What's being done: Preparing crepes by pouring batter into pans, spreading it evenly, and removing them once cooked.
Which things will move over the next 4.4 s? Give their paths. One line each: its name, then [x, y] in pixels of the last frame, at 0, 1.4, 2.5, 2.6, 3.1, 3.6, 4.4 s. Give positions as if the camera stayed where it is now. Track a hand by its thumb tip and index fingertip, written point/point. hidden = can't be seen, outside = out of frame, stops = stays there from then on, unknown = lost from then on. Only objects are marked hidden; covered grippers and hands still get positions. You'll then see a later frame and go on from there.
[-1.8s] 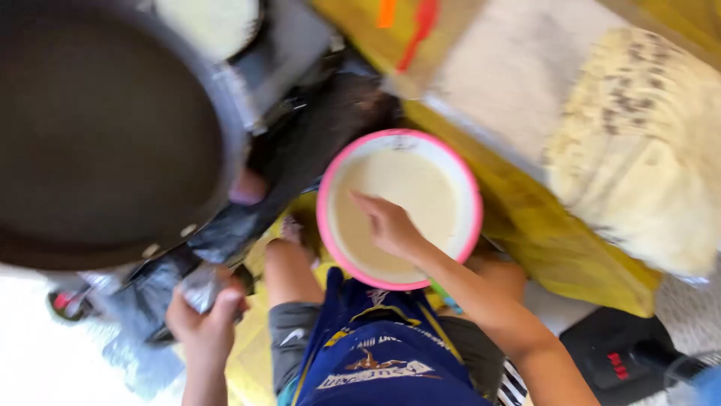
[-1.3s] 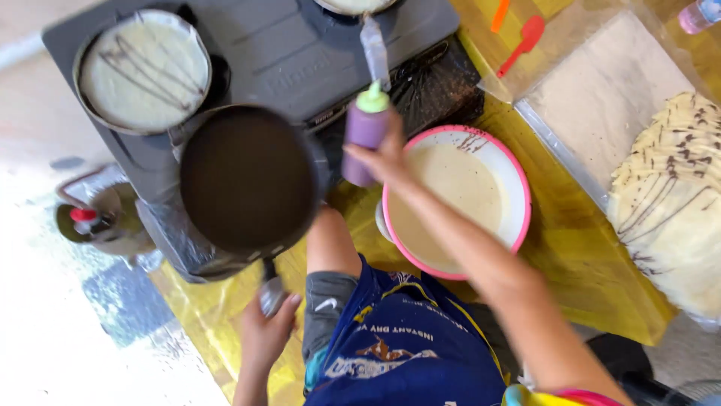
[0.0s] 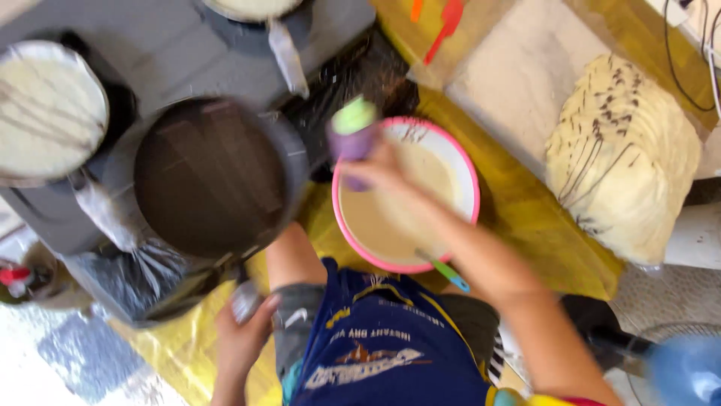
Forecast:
small black frying pan with wrapped handle: [212, 180] [388, 178] [397, 150] [418, 174] [435, 197] [453, 209] [411, 196]
purple squeeze bottle with green cap: [354, 141] [272, 137] stops
ladle with green handle: [442, 268] [471, 226] [449, 208] [448, 210] [477, 196] [477, 199] [441, 255]
left hand: [277, 297]/[266, 313] [361, 236]/[335, 247] [384, 231]/[386, 246] [389, 228]/[388, 249] [391, 261]/[379, 273] [400, 274]/[392, 286] [346, 246]/[336, 255]
right hand: [338, 169]/[361, 132] [515, 262]/[513, 241] [505, 263]/[499, 241] [491, 260]/[490, 236] [500, 250]/[507, 229] [504, 256]/[517, 235] [460, 278]/[451, 265]

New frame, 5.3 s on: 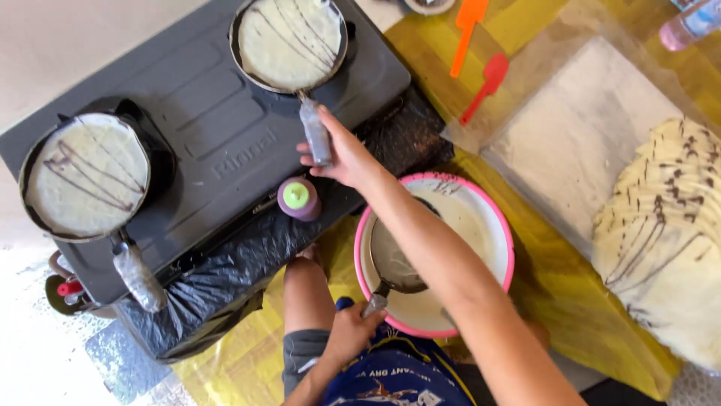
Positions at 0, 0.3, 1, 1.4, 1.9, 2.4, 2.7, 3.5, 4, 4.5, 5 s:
small black frying pan with wrapped handle: [403, 248] [352, 85] [288, 77] stops
small black frying pan with wrapped handle: [290, 41] outside outside outside [709, 112] [168, 250] [200, 273] [422, 287] [190, 254] [319, 259] [402, 270]
purple squeeze bottle with green cap: [299, 200] [299, 200] [299, 200] [299, 200] [299, 200] [299, 200] [322, 213] [496, 341] [340, 203] [301, 194] [301, 194]
ladle with green handle: [469, 337] [470, 340] [470, 340] [470, 340] [470, 340] [470, 340] [470, 340] [470, 340] [479, 327] [488, 312] [499, 296]
left hand: [390, 313]/[376, 320] [360, 171]/[359, 186] [313, 141]/[363, 128] [366, 245]/[404, 280] [456, 296]/[458, 286] [257, 367]/[253, 373] [252, 376]/[253, 398] [388, 364]/[383, 371] [255, 371]/[256, 387] [312, 371]/[305, 391] [356, 329]/[335, 342]
right hand: [320, 108]/[311, 127] [376, 85]/[365, 87] [689, 240]/[680, 236] outside [641, 202]/[626, 225] [307, 240]/[339, 200] [298, 229]/[337, 192] [471, 367]/[493, 327] [326, 235]/[346, 193] [437, 302]/[440, 295] [531, 321]/[530, 320]

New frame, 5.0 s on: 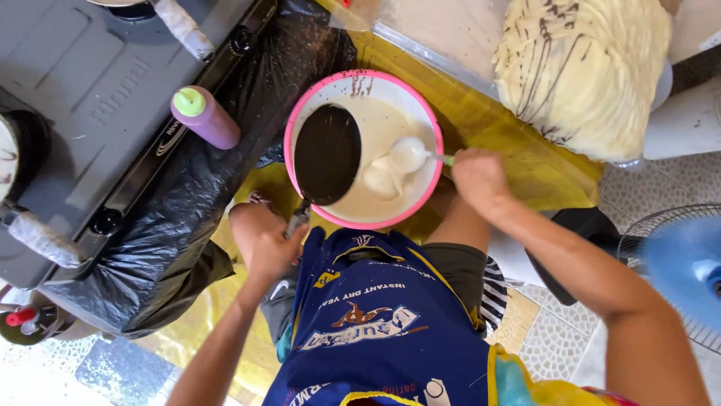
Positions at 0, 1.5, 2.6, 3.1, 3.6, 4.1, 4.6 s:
small black frying pan with wrapped handle: [328, 155] [338, 95] [398, 145] [391, 150] [361, 155] [359, 143] [346, 115]
small black frying pan with wrapped handle: [6, 158] [6, 158] [6, 158] [6, 158] [6, 158] [6, 158] outside
ladle with green handle: [430, 157] [384, 144] [447, 129] [436, 128] [409, 203] [412, 215] [418, 217]
left hand: [308, 228]/[294, 249] [342, 188]/[351, 205] [357, 222]/[354, 239] [342, 219]/[342, 238] [311, 222]/[292, 236] [301, 219]/[299, 226] [276, 198]/[285, 209]
right hand: [466, 172]/[466, 172] [456, 193]/[443, 166] [485, 188]/[494, 163] [472, 181]/[479, 158] [435, 223]/[429, 217] [407, 222]/[419, 208] outside/[21, 234]

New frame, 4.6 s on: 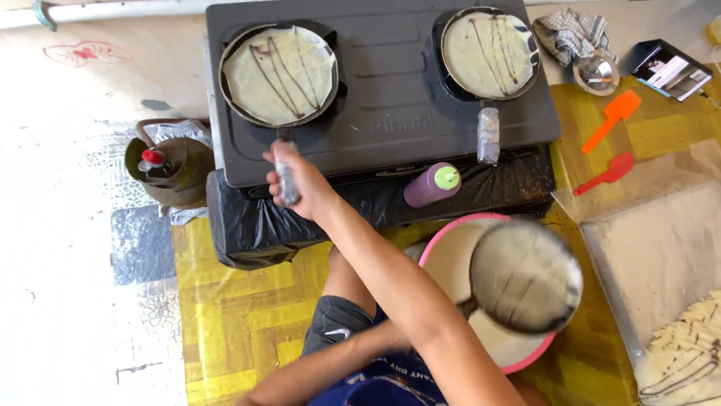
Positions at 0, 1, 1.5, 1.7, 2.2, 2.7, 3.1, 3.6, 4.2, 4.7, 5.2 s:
small black frying pan with wrapped handle: [525, 276] [270, 84] [272, 85] stops
small black frying pan with wrapped handle: [279, 76] [658, 295] outside outside [535, 187] [299, 179] [419, 255] [497, 326] [289, 169] [413, 236] [463, 271]
purple squeeze bottle with green cap: [431, 185] [431, 185] [431, 185] [431, 185] [431, 185] [434, 195] [494, 347] [565, 395] [455, 218] [429, 192] [429, 192]
ladle with green handle: [484, 381] [490, 395] [490, 395] [490, 395] [490, 395] [490, 395] [490, 395] [490, 395] hidden hidden [552, 379]
left hand: [424, 282]/[421, 294] [255, 154]/[277, 163] unknown
right hand: [275, 147]/[265, 154] outside/[640, 377] outside outside [568, 323]/[532, 318] [407, 210]/[462, 186] [462, 349]/[488, 306] outside/[565, 397] [440, 231]/[481, 210] [469, 359]/[468, 361] outside

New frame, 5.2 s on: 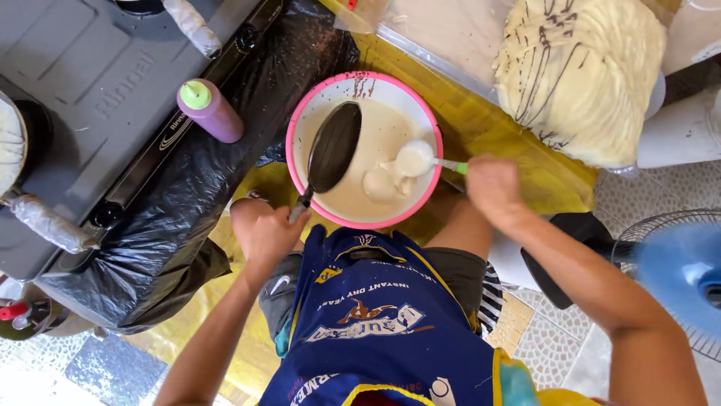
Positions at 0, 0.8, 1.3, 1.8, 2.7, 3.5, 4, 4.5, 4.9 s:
small black frying pan with wrapped handle: [186, 20] [186, 20] [186, 20] [186, 20] [186, 20] [186, 20] [186, 20] outside outside
small black frying pan with wrapped handle: [335, 147] [322, 124] [332, 97] [381, 148] [353, 127] [367, 147] [342, 139] [289, 15] outside
ladle with green handle: [437, 162] [401, 124] [395, 141] [409, 143] [438, 149] [409, 211] [425, 216] stops
left hand: [311, 215]/[289, 227] [303, 188]/[308, 209] [343, 193]/[351, 205] [356, 200]/[348, 218] [327, 205]/[316, 214] [301, 209]/[306, 219] [318, 203]/[304, 213] [290, 118]/[293, 133] outside/[211, 18]
right hand: [477, 177]/[477, 179] [457, 168]/[453, 144] [464, 186]/[456, 162] [448, 186]/[454, 164] [473, 194]/[481, 177] [419, 221]/[417, 210] [255, 51]/[257, 39] outside [475, 62]/[447, 61]

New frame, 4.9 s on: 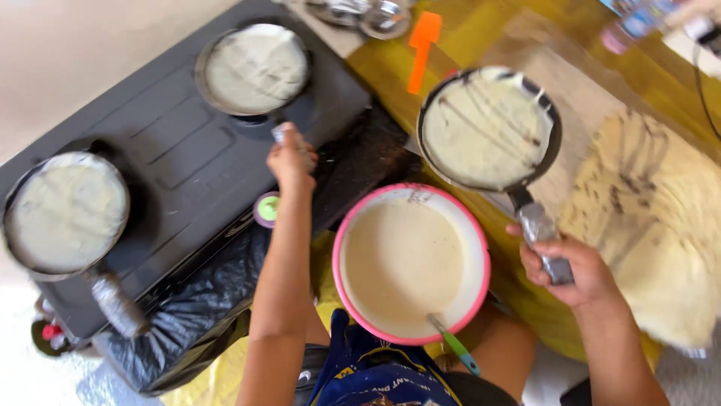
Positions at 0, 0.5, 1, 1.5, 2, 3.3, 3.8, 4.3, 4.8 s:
small black frying pan with wrapped handle: [489, 130] [717, 152] [687, 142] [345, 178] [153, 298] [364, 261] [112, 300] [368, 263] [386, 266]
purple squeeze bottle with green cap: [268, 210] [268, 210] [268, 210] [268, 210] [277, 213] [467, 270] [267, 223] stops
ladle with green handle: [453, 343] [453, 343] [453, 343] [453, 343] [453, 343] [453, 343] [453, 343] [452, 322] [488, 346]
left hand: [287, 125]/[298, 140] [327, 206]/[372, 216] [368, 280]/[395, 297] [413, 319]/[392, 279] [227, 394]/[224, 399] [346, 362]/[335, 371] outside/[222, 404] [343, 343]/[321, 344] [348, 327]/[323, 332]
right hand: [539, 248]/[509, 232] [664, 242]/[676, 231] [691, 230]/outside [403, 279]/[393, 274] [248, 239]/[287, 197] [431, 283]/[470, 249] [262, 255]/[286, 208] [467, 324]/[467, 325] [531, 360]/[531, 340]

